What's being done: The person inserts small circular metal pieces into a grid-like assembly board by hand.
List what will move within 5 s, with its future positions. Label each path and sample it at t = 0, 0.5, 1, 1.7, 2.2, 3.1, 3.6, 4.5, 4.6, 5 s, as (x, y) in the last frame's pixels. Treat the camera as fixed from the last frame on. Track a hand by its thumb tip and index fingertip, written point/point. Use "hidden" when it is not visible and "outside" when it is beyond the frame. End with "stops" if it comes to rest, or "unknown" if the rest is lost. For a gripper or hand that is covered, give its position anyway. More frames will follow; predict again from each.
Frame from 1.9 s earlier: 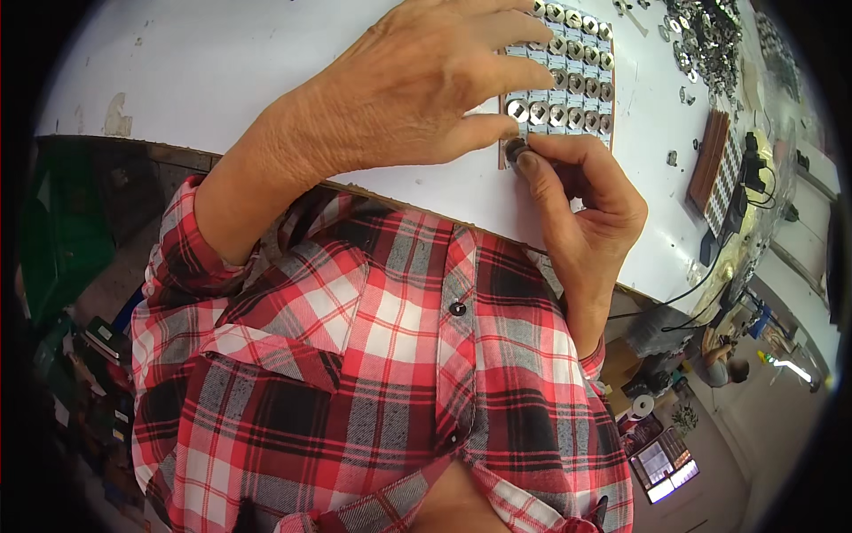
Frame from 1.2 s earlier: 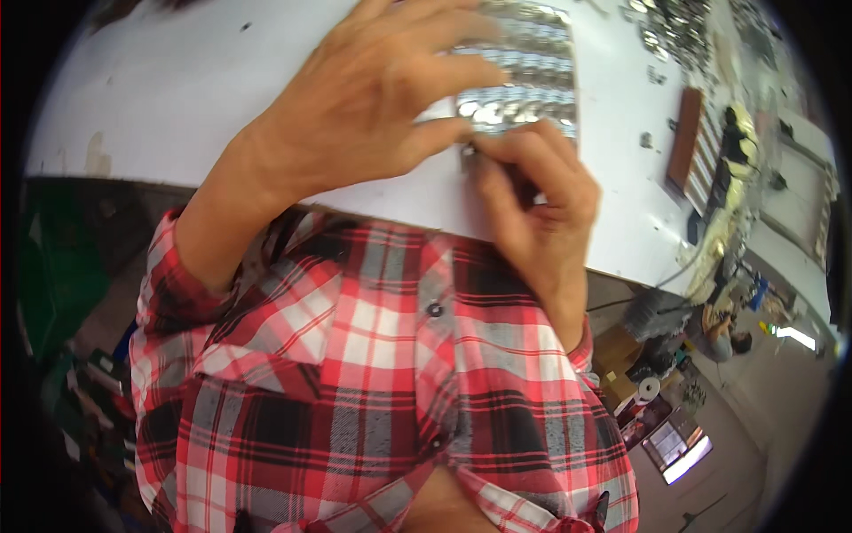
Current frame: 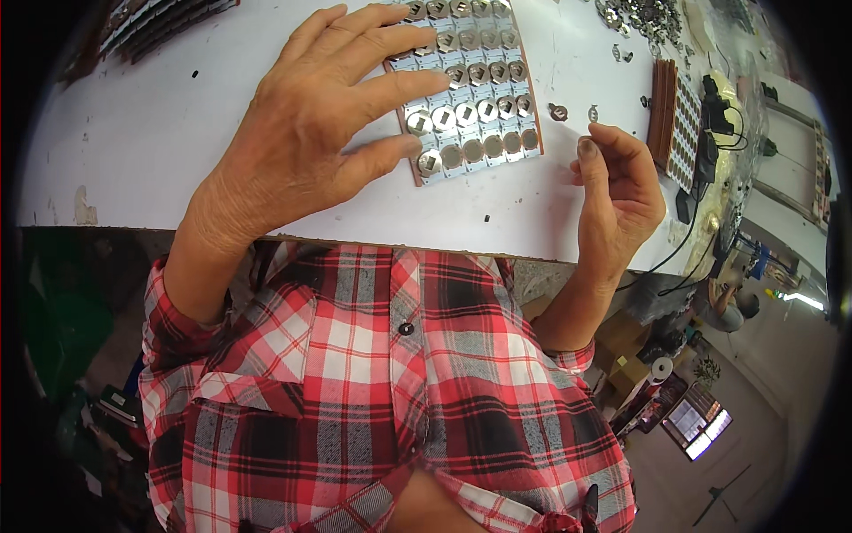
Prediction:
grid assembly board filled with metal pieces: (463, 80) (452, 87) (447, 87) (449, 87) (451, 89) (454, 92) (463, 98) (462, 96) (458, 95) (455, 98)
small round metal piece: (558, 112) (553, 121) (444, 161) (447, 161) (449, 162) (439, 165) (449, 168) stops
small round metal piece: (594, 113) (594, 113) (594, 113) (594, 113) (594, 113) (594, 113) (594, 113) (561, 136) (528, 142) (530, 156)
left hand: (429, 131)/(479, 96) (419, 96)/(456, 61) (414, 111)/(432, 75) (423, 112)/(445, 75) (415, 145)/(434, 79) (394, 139)/(439, 91) (434, 142)/(470, 88) (395, 133)/(441, 95) (394, 132)/(442, 96) (441, 127)/(475, 80)
right hand: (585, 141)/(592, 127) (554, 127)/(556, 122) (466, 172)/(455, 160) (466, 165)/(458, 155) (474, 171)/(459, 158) (453, 173)/(445, 158) (450, 179)/(459, 161) (569, 140)/(561, 120) (539, 149)/(531, 130) (535, 163)/(535, 134)

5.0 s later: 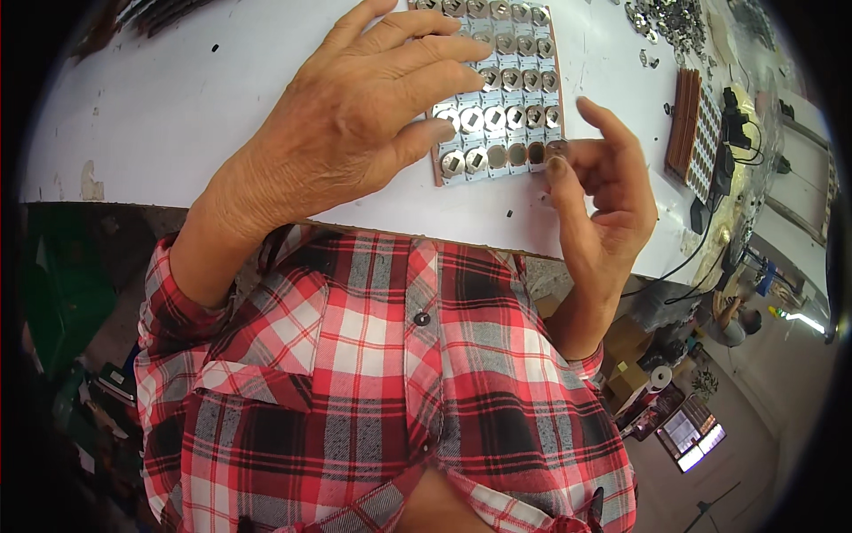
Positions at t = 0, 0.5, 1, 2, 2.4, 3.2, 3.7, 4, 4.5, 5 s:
small round metal piece: (556, 152) (453, 210) (446, 216) (510, 163) (503, 158) (492, 158) (498, 155) (492, 159) stops
small round metal piece: hidden hidden hidden hidden hidden (668, 107) (668, 107) (668, 107) (668, 107) (626, 68)
left hand: (472, 113)/(512, 69) (464, 142)/(504, 76) (457, 120)/(488, 82) (453, 147)/(477, 70) (469, 133)/(492, 76) (433, 170)/(471, 86) (441, 171)/(473, 87) (436, 176)/(466, 92) (422, 174)/(463, 87) (424, 172)/(465, 85)
right hand: (560, 160)/(562, 131) (522, 182)/(520, 167) (468, 230)/(459, 212) (515, 168)/(524, 146) (514, 165)/(516, 146) (500, 169)/(499, 153) (504, 170)/(505, 149) (499, 174)/(499, 157) (605, 129)/(612, 100) (641, 73)/(633, 64)

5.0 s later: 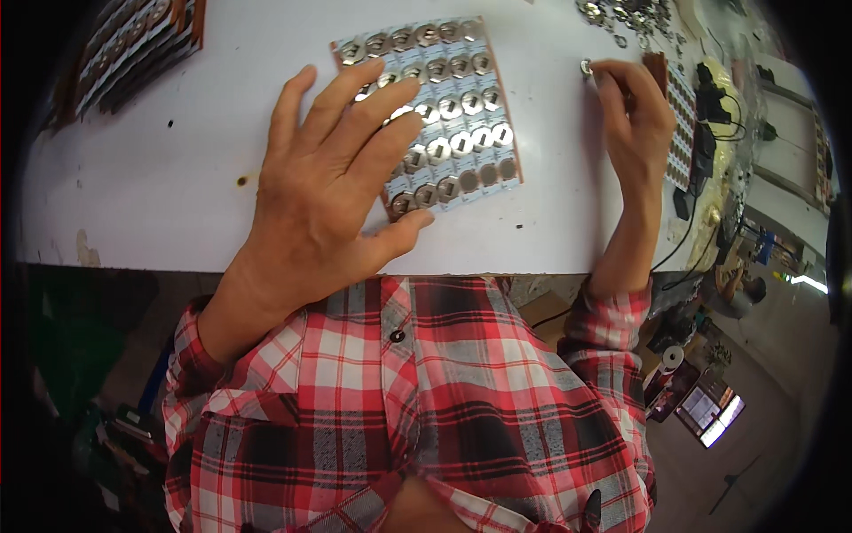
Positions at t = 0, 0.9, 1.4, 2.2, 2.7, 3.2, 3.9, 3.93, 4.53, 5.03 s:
small round metal piece: (586, 68) (497, 173) (476, 183) (455, 188) stops
small round metal piece: hidden hidden hidden (637, 104) (637, 104) (637, 104) (541, 148) (530, 152) (481, 189) (478, 183)
left hand: (392, 209)/(415, 125) (396, 207)/(415, 124) (416, 206)/(426, 122) (402, 203)/(429, 114) (400, 202)/(428, 112) (402, 206)/(428, 114) (416, 213)/(434, 117) (418, 212)/(438, 118) (420, 206)/(443, 124) (419, 205)/(445, 120)
right hand: (601, 72)/(593, 64) (502, 176)/(503, 141) (484, 187)/(486, 166) (476, 196)/(465, 175) (624, 112)/(634, 93) (604, 112)/(605, 97) (549, 141)/(546, 115) (539, 148)/(536, 118) (486, 187)/(489, 170) (485, 186)/(489, 170)

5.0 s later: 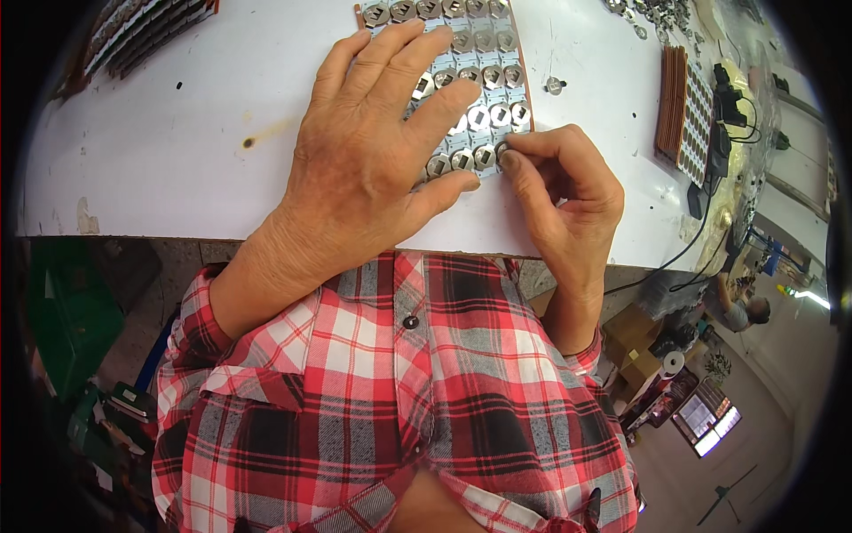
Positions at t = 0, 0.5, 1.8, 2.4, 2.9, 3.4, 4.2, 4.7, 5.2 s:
grid assembly board filled with metal pieces: (449, 83) (448, 87) (435, 79) (441, 83) (443, 88) (419, 71) hidden hidden hidden
grid assembly board with mostly empty slots: (692, 119) (692, 119) (692, 119) (692, 119) (692, 119) (692, 119) (692, 119) (691, 112) (678, 102)
small round metal piece: (554, 87) (554, 86) (518, 146) (512, 151) hidden hidden hidden hidden hidden
left hand: (442, 174)/(476, 88) (440, 175)/(472, 88) (443, 174)/(469, 85) (438, 171)/(465, 85) (413, 170)/(458, 95) (463, 131)/(446, 4) unknown
right hand: (509, 160)/(513, 144) (559, 101)/(562, 80) (531, 154)/(534, 145) (520, 151)/(528, 140) (519, 159)/(523, 141) (544, 148)/(546, 137) (590, 133)/(592, 126) (660, 144)/(681, 138) (665, 180)/(684, 185)

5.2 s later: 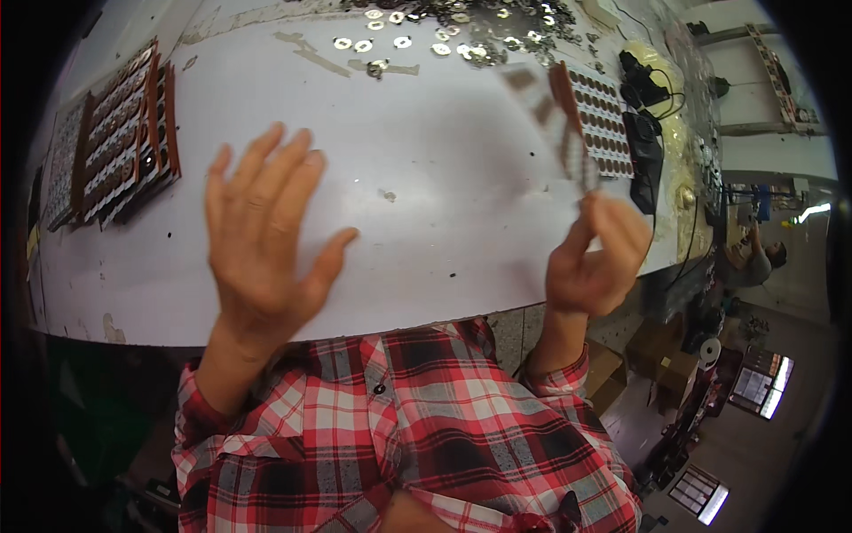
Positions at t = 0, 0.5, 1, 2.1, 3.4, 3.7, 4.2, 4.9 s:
grid assembly board with mostly empty slots: (552, 131) (397, 213) (394, 221) (404, 256) (411, 253) (412, 244) stops
small round metal piece: hidden hidden (491, 146) (361, 222) (352, 207) stops
small round metal piece: hidden hidden (451, 102) (451, 102) (451, 102) (466, 99) (443, 118) (377, 201)
left hand: (330, 223)/(326, 155) (330, 239)/(341, 206) (375, 287)/(365, 230) (409, 323)/(417, 301) (415, 332)/(414, 296) (417, 336)/(415, 291) (418, 324)/(414, 286) (414, 323)/(415, 284)
right hand: (581, 207)/(594, 205) (484, 97)/(487, 71) (495, 144)/(493, 140) (393, 213)/(380, 207) (405, 202)/(398, 176) (478, 97)/(478, 87) (463, 121)/(446, 103) (393, 194)/(393, 179)

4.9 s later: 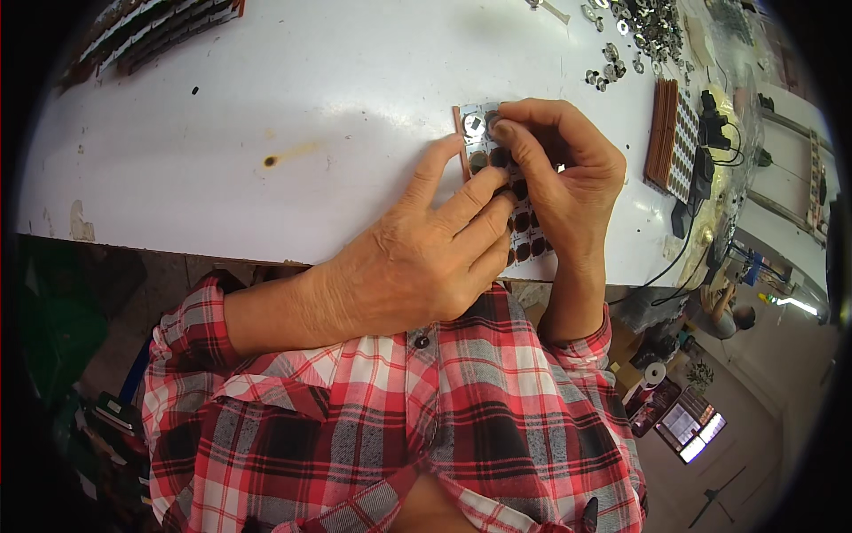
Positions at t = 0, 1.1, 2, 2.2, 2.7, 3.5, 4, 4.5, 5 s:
small round metal piece: hidden hidden (529, 144) (518, 151) (533, 148) (513, 120) stops
small round metal piece: hidden hidden (607, 93) (607, 93) (607, 93) (607, 93) (607, 93) (604, 93) (553, 123)
left hand: (469, 268)/(490, 228) (462, 273)/(486, 229) (465, 270)/(488, 229) (466, 270)/(490, 229) (466, 269)/(490, 229) (467, 264)/(485, 230) (483, 256)/(484, 237) unknown
right hand: (502, 125)/(506, 109) (523, 112)/(521, 92) (545, 123)/(536, 108) (556, 126)/(552, 109) (542, 147)/(541, 130) (524, 124)/(533, 101) (520, 121)/(519, 88) (612, 103)/(609, 86) (559, 124)/(546, 99)

